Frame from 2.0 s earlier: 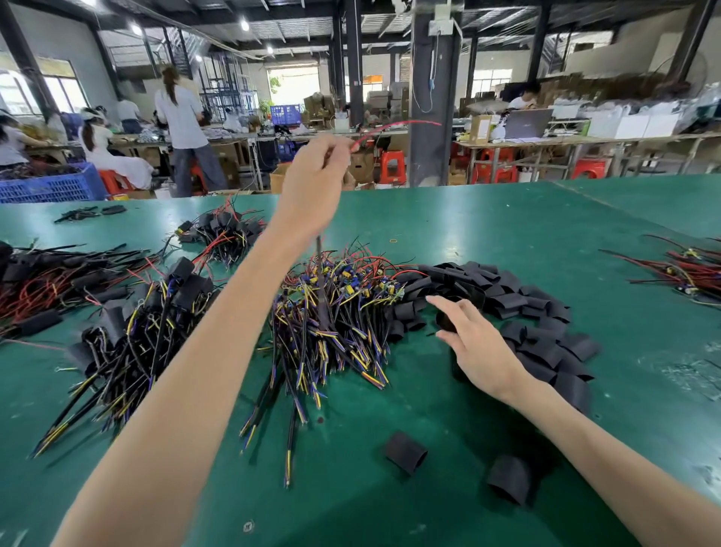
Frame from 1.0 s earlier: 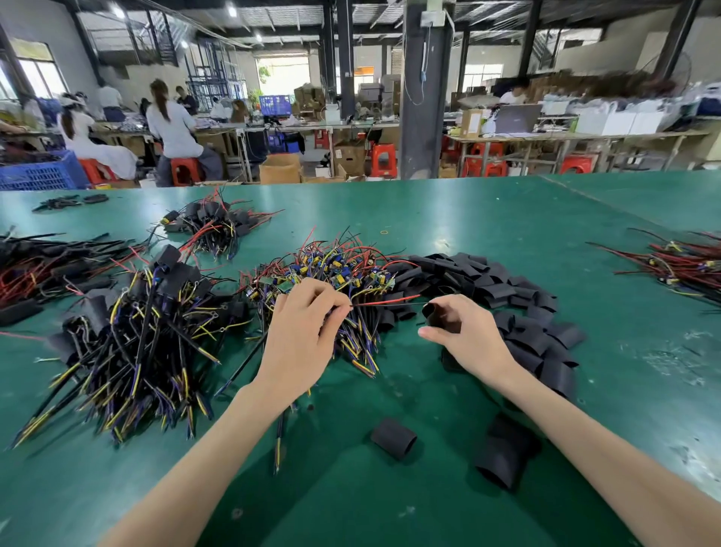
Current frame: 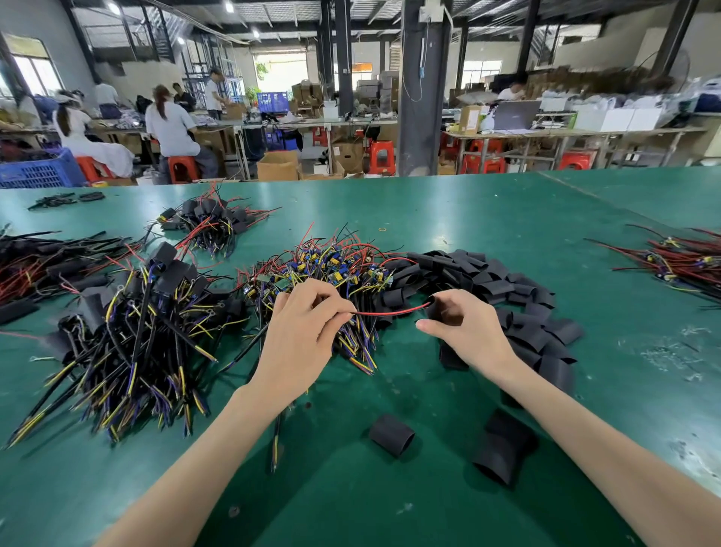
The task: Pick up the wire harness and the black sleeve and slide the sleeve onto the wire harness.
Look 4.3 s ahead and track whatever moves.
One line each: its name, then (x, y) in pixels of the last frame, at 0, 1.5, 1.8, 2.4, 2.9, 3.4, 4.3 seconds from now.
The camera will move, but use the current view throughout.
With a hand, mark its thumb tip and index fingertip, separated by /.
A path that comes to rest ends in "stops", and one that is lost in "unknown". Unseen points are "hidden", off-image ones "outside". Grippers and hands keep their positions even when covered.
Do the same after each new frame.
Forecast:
wire harness with red leads: (338, 314) (370, 339) (372, 343) (370, 346) (366, 341) (366, 339) (148, 278)
black sleeve: (437, 309) (402, 338) (405, 343) (399, 346) (399, 345) (398, 343) (160, 258)
left hand: (343, 310)/(349, 309) (372, 348)/(382, 325) (371, 350)/(382, 329) (375, 357)/(382, 326) (379, 357)/(378, 327) (372, 345)/(374, 337) (132, 277)/(140, 245)
right hand: (418, 325)/(427, 304) (388, 347)/(382, 321) (390, 356)/(379, 329) (383, 361)/(370, 328) (382, 361)/(371, 331) (378, 356)/(371, 321) (417, 323)/(420, 287)

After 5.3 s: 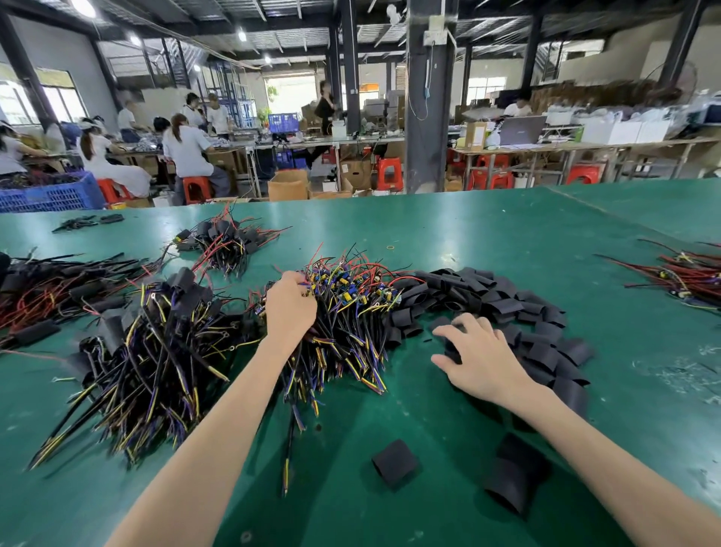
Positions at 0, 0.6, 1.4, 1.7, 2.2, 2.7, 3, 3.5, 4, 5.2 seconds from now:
wire harness with red leads: (304, 291) (311, 279) (326, 180) (340, 307) (340, 320) (345, 328) (347, 331) (347, 329) (345, 328) (377, 358)
black sleeve: hidden (440, 357) (443, 337) (440, 330) (440, 338) (433, 337) (430, 340) (435, 333) (437, 328) (419, 339)
left hand: (307, 297)/(300, 279) (314, 280)/(306, 287) (332, 171)/(332, 173) (351, 306)/(351, 303) (348, 321)/(353, 317) (356, 329)/(362, 325) (357, 332)/(359, 328) (357, 329)/(358, 327) (355, 331)/(357, 328) (384, 358)/(384, 368)
right hand: (431, 352)/(432, 327) (448, 363)/(418, 347) (435, 340)/(444, 341) (430, 331)/(432, 323) (428, 346)/(426, 294) (422, 352)/(419, 295) (419, 354)/(418, 306) (421, 347)/(426, 307) (422, 344)/(425, 313) (417, 354)/(407, 332)

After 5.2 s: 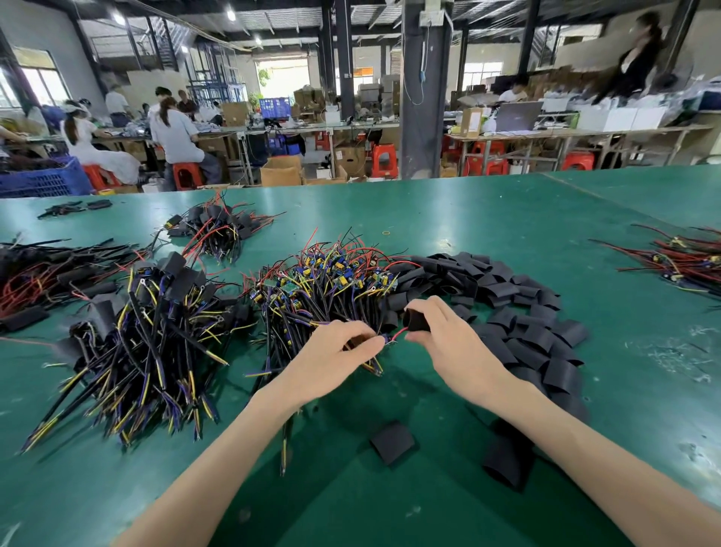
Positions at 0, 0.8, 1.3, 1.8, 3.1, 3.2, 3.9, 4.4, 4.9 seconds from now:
wire harness with red leads: (374, 339) (378, 338) (376, 344) (374, 332) (153, 287) (163, 295) hidden hidden hidden
black sleeve: (416, 320) (410, 338) (407, 343) (398, 338) (171, 265) (178, 272) (178, 272) hidden hidden
left hand: (381, 340)/(381, 349) (383, 345)/(382, 332) (380, 350)/(385, 340) (379, 340)/(375, 326) (152, 272)/(142, 263) (156, 284)/(169, 266) (338, 270)/(348, 266) (375, 289)/(373, 265) (377, 269)/(368, 257)
right hand: (414, 336)/(404, 314) (392, 347)/(387, 311) (390, 354)/(380, 321) (385, 351)/(381, 315) (447, 322)/(464, 293) (445, 324)/(459, 300) (446, 345)/(435, 327) (420, 344)/(430, 327) (419, 347)/(427, 329)

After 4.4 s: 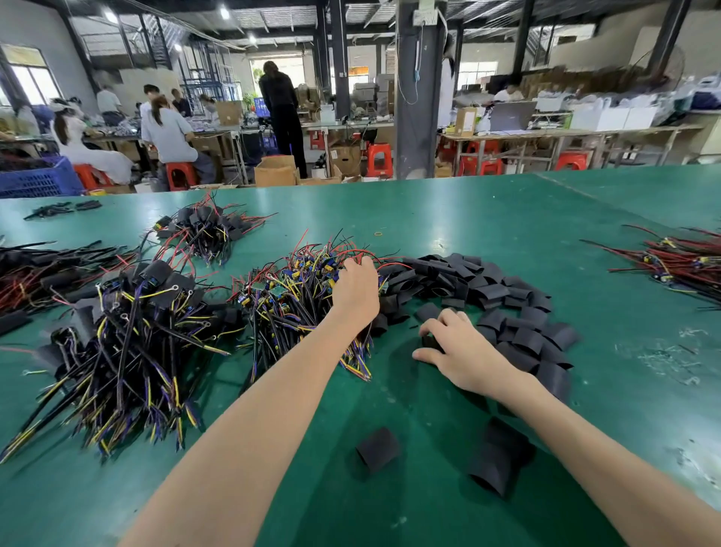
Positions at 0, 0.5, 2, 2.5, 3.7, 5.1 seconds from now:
wire harness with red leads: (358, 271) (356, 269) (304, 314) (302, 316) (306, 321) (358, 347)
black sleeve: (431, 341) (431, 341) (415, 336) (422, 342) (413, 321) (389, 345)
left hand: (365, 292)/(363, 267) (366, 272)/(357, 259) (318, 311)/(318, 315) (316, 314)/(319, 317) (321, 322)/(327, 326) (368, 359)/(362, 343)
right hand: (410, 348)/(419, 331) (408, 352)/(417, 332) (409, 344)/(407, 320) (417, 342)/(421, 326) (411, 337)/(403, 310) (383, 359)/(371, 335)

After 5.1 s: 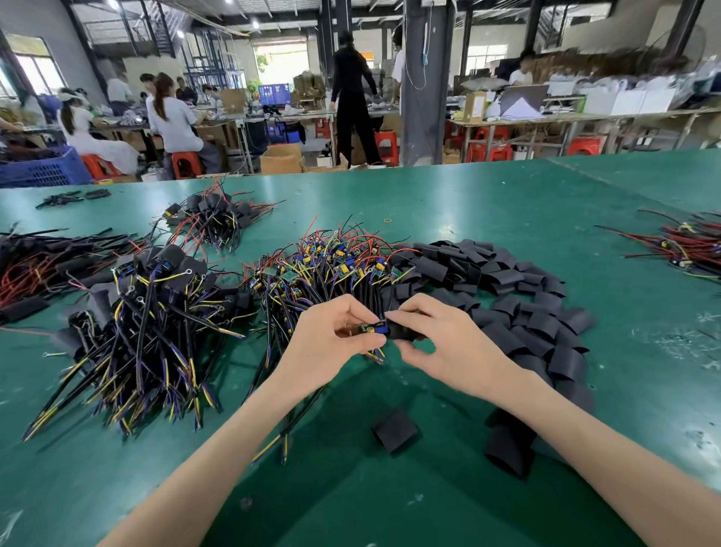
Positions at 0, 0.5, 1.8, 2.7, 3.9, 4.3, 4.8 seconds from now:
wire harness with red leads: (372, 329) (372, 334) (372, 334) (370, 329) (143, 275) (151, 280) hidden
black sleeve: (403, 327) (402, 333) (399, 333) (391, 334) (151, 252) stops
left hand: (382, 341)/(376, 325) (382, 346)/(379, 331) (369, 332)/(371, 332) (369, 339)/(369, 333) (144, 278)/(131, 255) (179, 263)/(121, 250) (321, 237)/(313, 231)
right hand: (397, 342)/(385, 318) (397, 349)/(381, 321) (391, 349)/(383, 315) (384, 349)/(375, 320) (406, 327)/(406, 294) (426, 314)/(432, 293) (457, 319)/(467, 301)

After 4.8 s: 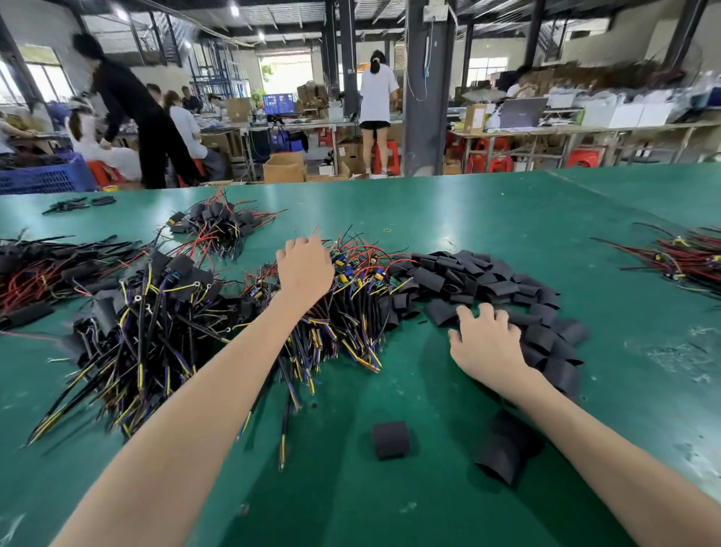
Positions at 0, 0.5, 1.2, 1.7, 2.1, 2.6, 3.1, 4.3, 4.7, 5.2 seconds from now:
wire harness with red leads: hidden (334, 255) (324, 203) (335, 102) (341, 303) (349, 312) (349, 322) (373, 338) (363, 344) (376, 339)
black sleeve: hidden hidden (433, 313) (430, 314) (439, 314) (432, 321) (431, 323) (402, 333) (413, 326) (409, 336)
left hand: (321, 248)/(314, 242) (338, 241)/(333, 251) (332, 191)/(263, 182) (338, 84)/(356, 106) (351, 300)/(350, 302) (354, 310)/(370, 318) (355, 320)/(366, 333) (366, 364)/(390, 330) (364, 352)/(362, 334) (379, 346)/(383, 337)
right hand: (454, 329)/(464, 312) (430, 329)/(441, 322) (430, 322)/(423, 301) (428, 309)/(420, 316) (417, 324)/(411, 301) (409, 339)/(410, 311) (405, 346)/(399, 314) (390, 349)/(385, 321) (402, 338)/(400, 312) (393, 345)/(391, 317)

